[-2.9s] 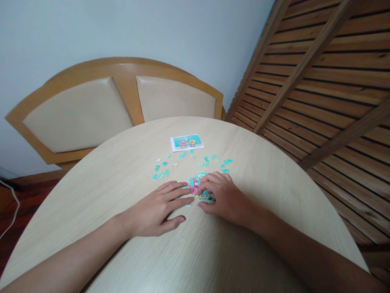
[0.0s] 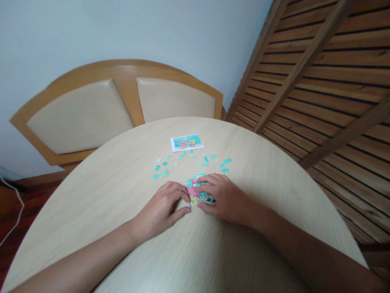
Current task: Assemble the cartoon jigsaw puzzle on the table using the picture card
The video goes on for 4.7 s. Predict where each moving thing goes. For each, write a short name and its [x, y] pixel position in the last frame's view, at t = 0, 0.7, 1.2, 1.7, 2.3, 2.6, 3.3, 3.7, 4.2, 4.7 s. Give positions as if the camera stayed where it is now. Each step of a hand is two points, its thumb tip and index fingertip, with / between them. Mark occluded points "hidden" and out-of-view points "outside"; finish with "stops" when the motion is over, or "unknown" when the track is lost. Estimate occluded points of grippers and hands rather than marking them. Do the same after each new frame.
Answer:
partly assembled cartoon jigsaw puzzle: [202, 190] [202, 190] [202, 190] [202, 190] [202, 191] [203, 192] [208, 203] [212, 213] stops
white and yellow puzzle piece: [190, 205] [192, 201] [193, 201] [194, 201] [195, 201] [197, 203] [200, 217] [202, 227] stops
turquoise puzzle piece: [206, 165] [206, 165] [206, 165] [206, 165] [206, 165] [207, 168] [208, 173] [209, 176] [201, 187] [200, 190]
left hand: [192, 209]/[191, 204] [192, 205]/[193, 199] [193, 207]/[194, 206] [191, 209]/[192, 208] [190, 214]/[196, 208] [190, 217]/[198, 209] [189, 222]/[202, 220] [192, 230]/[205, 229] stops
right hand: [199, 204]/[193, 192] [197, 205]/[192, 192] [197, 205]/[192, 193] [197, 205]/[192, 193] [197, 195]/[194, 185] [199, 186]/[198, 170] [210, 176]/[205, 177] [212, 178]/[205, 173] [200, 189]/[198, 183] [202, 190]/[196, 184]

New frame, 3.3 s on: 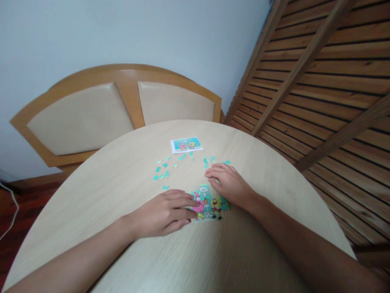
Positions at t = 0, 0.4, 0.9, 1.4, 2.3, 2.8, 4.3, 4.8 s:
partly assembled cartoon jigsaw puzzle: [207, 203] [211, 213] [211, 213] [211, 213] [211, 211] [204, 199] [198, 199] [198, 199]
white and yellow puzzle piece: [200, 217] [201, 227] [201, 228] [201, 228] [201, 226] [196, 212] hidden hidden
turquoise puzzle piece: [207, 175] [208, 178] [200, 188] [199, 190] [199, 193] hidden hidden hidden
teal puzzle piece: [221, 167] [221, 167] [221, 167] [221, 167] [221, 167] [221, 167] [207, 180] [203, 184]
left hand: [189, 221]/[201, 220] [192, 229]/[204, 229] [193, 230]/[203, 230] [192, 231]/[202, 229] [193, 228]/[202, 227] [188, 218]/[194, 217] [188, 222]/[198, 213] [188, 224]/[198, 213]
right hand: [209, 178]/[204, 178] [211, 180]/[205, 175] [200, 190]/[197, 185] [202, 191]/[196, 185] [202, 194]/[198, 192] [226, 170]/[220, 163] [210, 179]/[205, 179] [204, 185]/[200, 186]

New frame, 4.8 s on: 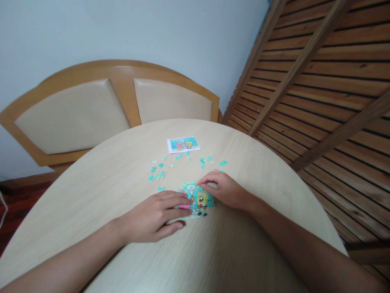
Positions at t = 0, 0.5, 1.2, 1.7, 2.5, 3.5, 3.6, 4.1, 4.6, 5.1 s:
pale mint puzzle piece: [216, 162] [216, 162] [216, 162] [214, 167] [211, 174] [205, 178] [205, 178] [196, 186] [185, 197] [180, 202]
left hand: [183, 226]/[194, 214] [183, 226]/[194, 215] [183, 225]/[193, 215] [183, 226]/[194, 214] [183, 224]/[194, 216] [172, 200]/[184, 196] [172, 199]/[184, 195] [183, 200]/[187, 193] [183, 196]/[185, 199] [177, 201]/[184, 203]
right hand: [201, 185]/[197, 187] [200, 186]/[197, 188] [200, 187]/[198, 188] [206, 174]/[204, 161] [211, 177]/[210, 172] [208, 178]/[204, 178] [207, 178]/[203, 178] [196, 187]/[197, 186] [188, 200]/[189, 201] [191, 211]/[185, 202]

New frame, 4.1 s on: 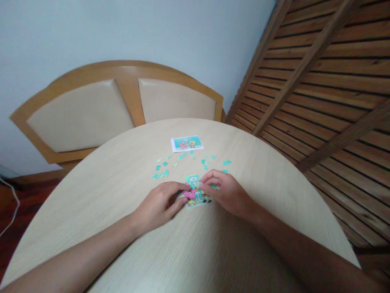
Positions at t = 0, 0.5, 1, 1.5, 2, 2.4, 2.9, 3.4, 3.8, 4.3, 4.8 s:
pale mint puzzle piece: [200, 185] [189, 195] [184, 200] [184, 203] stops
cream and green puzzle piece: [175, 164] [175, 164] [175, 164] [175, 164] [175, 164] [175, 164] [175, 164] [175, 164] [175, 164] [176, 166] [175, 175]
left hand: [187, 198]/[191, 191] [187, 195]/[189, 198] [182, 199]/[188, 201] [182, 201]/[190, 203] [181, 200]/[187, 196] [181, 205]/[190, 190] [180, 207]/[190, 192] [166, 181]/[166, 176] [163, 178]/[163, 175] [174, 186]/[179, 169] [173, 183]/[176, 176]
right hand: [200, 186]/[201, 184] [192, 198]/[193, 199] [195, 209]/[189, 200] [196, 207]/[190, 203] [196, 207]/[189, 202] [195, 212]/[188, 209] [196, 215]/[188, 209] stops

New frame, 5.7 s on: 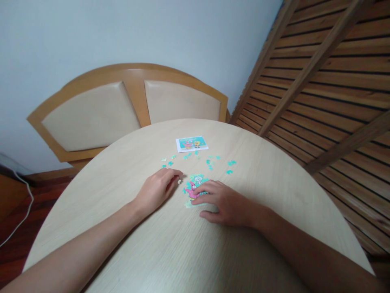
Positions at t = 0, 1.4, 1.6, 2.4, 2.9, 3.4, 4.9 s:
cream and green puzzle piece: [180, 181] [195, 193] [195, 194] [215, 191] [215, 192] [215, 193] [216, 190]
left hand: [176, 179]/[182, 177] [193, 196]/[194, 197] [192, 198]/[194, 199] [193, 216]/[200, 205] [192, 217]/[200, 205] stops
right hand: [201, 214]/[193, 206] [197, 193]/[197, 193] [198, 193]/[197, 193] [217, 192]/[215, 196] [216, 195]/[213, 197] [216, 195]/[214, 197] [216, 189]/[216, 188]

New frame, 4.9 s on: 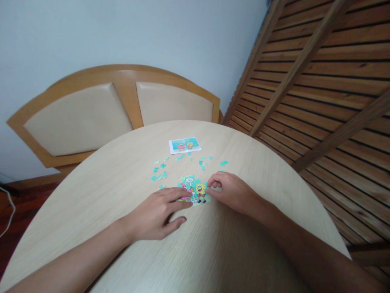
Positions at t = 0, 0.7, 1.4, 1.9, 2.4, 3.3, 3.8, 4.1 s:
bright turquoise puzzle piece: [200, 163] [200, 163] [200, 163] [200, 163] [201, 171] [209, 178] stops
left hand: [183, 220]/[194, 207] [184, 213]/[196, 202] [165, 186]/[166, 174] [175, 192]/[181, 179] [178, 201]/[190, 190] stops
right hand: [208, 190]/[209, 189] [208, 173]/[202, 164] [205, 178]/[202, 162] [204, 176]/[202, 162] [203, 176]/[200, 174] [209, 179]/[211, 179] stops

